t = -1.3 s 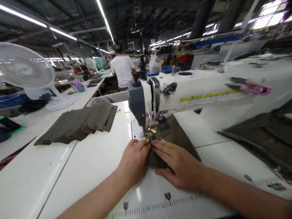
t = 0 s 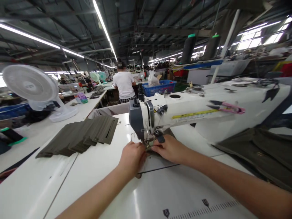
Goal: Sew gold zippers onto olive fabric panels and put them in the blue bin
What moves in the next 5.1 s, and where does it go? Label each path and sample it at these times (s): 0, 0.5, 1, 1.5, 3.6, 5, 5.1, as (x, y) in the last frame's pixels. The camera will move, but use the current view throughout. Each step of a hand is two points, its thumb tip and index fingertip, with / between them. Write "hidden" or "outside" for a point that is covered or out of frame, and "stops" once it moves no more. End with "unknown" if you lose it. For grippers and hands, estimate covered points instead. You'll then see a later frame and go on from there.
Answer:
olive fabric panel with gold zipper: (163, 141) (165, 144) (163, 143) (161, 142) (176, 158) (177, 160) (170, 162)
left hand: (146, 155)/(144, 157) (146, 154)/(148, 156) (146, 158)/(150, 158) (148, 151)/(148, 153) (143, 146)/(146, 156) (144, 158)/(146, 154) (144, 155)/(147, 153)
right hand: (153, 150)/(155, 156) (155, 156)/(149, 153) (155, 156)/(149, 151) (154, 151)/(150, 151) (149, 161)/(148, 173) unknown

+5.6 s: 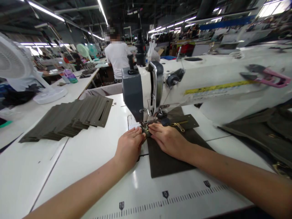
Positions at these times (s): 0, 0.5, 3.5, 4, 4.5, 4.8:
olive fabric panel with gold zipper: hidden hidden outside outside hidden (189, 202)
right hand: (153, 135)/(148, 135) (152, 132)/(148, 133) (216, 203)/(206, 196) outside unknown

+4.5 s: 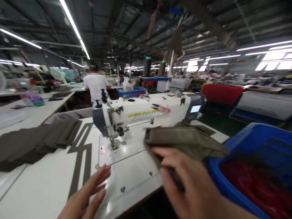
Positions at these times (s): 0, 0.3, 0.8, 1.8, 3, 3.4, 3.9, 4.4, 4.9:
olive fabric panel with gold zipper: (176, 143) (127, 176) (135, 171) (143, 170) (144, 168) (143, 170) (143, 170) (142, 168) (143, 168)
olive slotted facing strip: (81, 170) (81, 170) (81, 170) (81, 170) (81, 170) (81, 170) (81, 170) (81, 170) (72, 184)
left hand: (97, 183)/(103, 164) (102, 176)/(110, 171) (124, 199)/(131, 187) (128, 203)/(128, 165) (135, 200)/(128, 153) (121, 177)/(122, 176) (133, 201)/(130, 160) (131, 195)/(126, 151) (107, 191)/(101, 152)
right hand: (167, 171)/(161, 167) (136, 205)/(131, 206) (145, 197)/(135, 194) (171, 179)/(154, 180) (131, 163)/(128, 150) (131, 162)/(127, 151) (131, 164)/(126, 153) (140, 159)/(142, 143) (129, 168)/(124, 154)

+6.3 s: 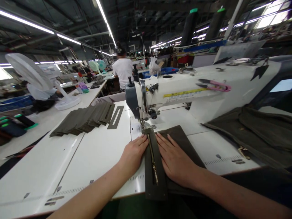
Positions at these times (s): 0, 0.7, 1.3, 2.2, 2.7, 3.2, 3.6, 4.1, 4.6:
olive fabric panel with gold zipper: (173, 158) (175, 150) (173, 148) (172, 154) (167, 143) (166, 138) (166, 140) (165, 141) (164, 138)
olive slotted facing strip: (153, 161) (148, 156) (147, 155) (151, 160) (149, 150) (150, 146) (149, 149) (149, 147) (148, 144)
left hand: (143, 147)/(150, 141) (145, 146)/(149, 142) (146, 146)/(150, 141) (146, 148)/(150, 142) (143, 137)/(147, 133) (144, 137)/(147, 133) (143, 136)/(147, 134) (143, 135)/(147, 133) (142, 135)/(146, 131)
right hand: (161, 156)/(151, 142) (150, 148)/(147, 133) (151, 145)/(147, 132) (158, 152)/(147, 140) (153, 141)/(145, 132) (154, 141)/(144, 132) (154, 141)/(145, 133) (153, 140)/(144, 132) (152, 162)/(149, 154)

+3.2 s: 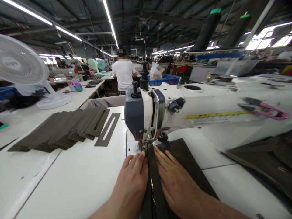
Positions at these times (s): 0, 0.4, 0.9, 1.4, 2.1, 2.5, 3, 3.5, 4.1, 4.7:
olive fabric panel with gold zipper: (179, 176) (179, 179) (176, 179) (177, 177) (181, 183) (180, 175) (175, 159) (169, 152) (170, 152) (171, 149)
olive slotted facing strip: (152, 182) (152, 186) (151, 183) (150, 183) (152, 179) (152, 174) (151, 161) (148, 153) (148, 150) (146, 150)
left hand: (146, 169)/(150, 161) (145, 168)/(149, 162) (144, 165)/(149, 161) (142, 163)/(148, 157) (143, 186)/(150, 177) (150, 180)/(150, 173) (147, 168)/(150, 163) (141, 157)/(145, 157) (148, 174)/(148, 168) (148, 172)/(150, 172)
right hand: (159, 176)/(145, 159) (159, 176)/(146, 159) (158, 173)/(146, 158) outside/(155, 211) outside outside/(149, 213) (154, 191)/(146, 187) (151, 173)/(147, 178) (153, 150)/(148, 152) (155, 148)/(151, 149)

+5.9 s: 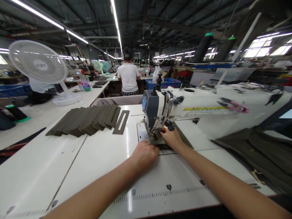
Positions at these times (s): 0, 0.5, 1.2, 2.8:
olive fabric panel with gold zipper: (170, 136) (173, 136) (174, 135) (170, 130)
left hand: (155, 150)/(155, 153) (157, 152)/(156, 155) (155, 152)/(158, 150) (152, 138)/(151, 140)

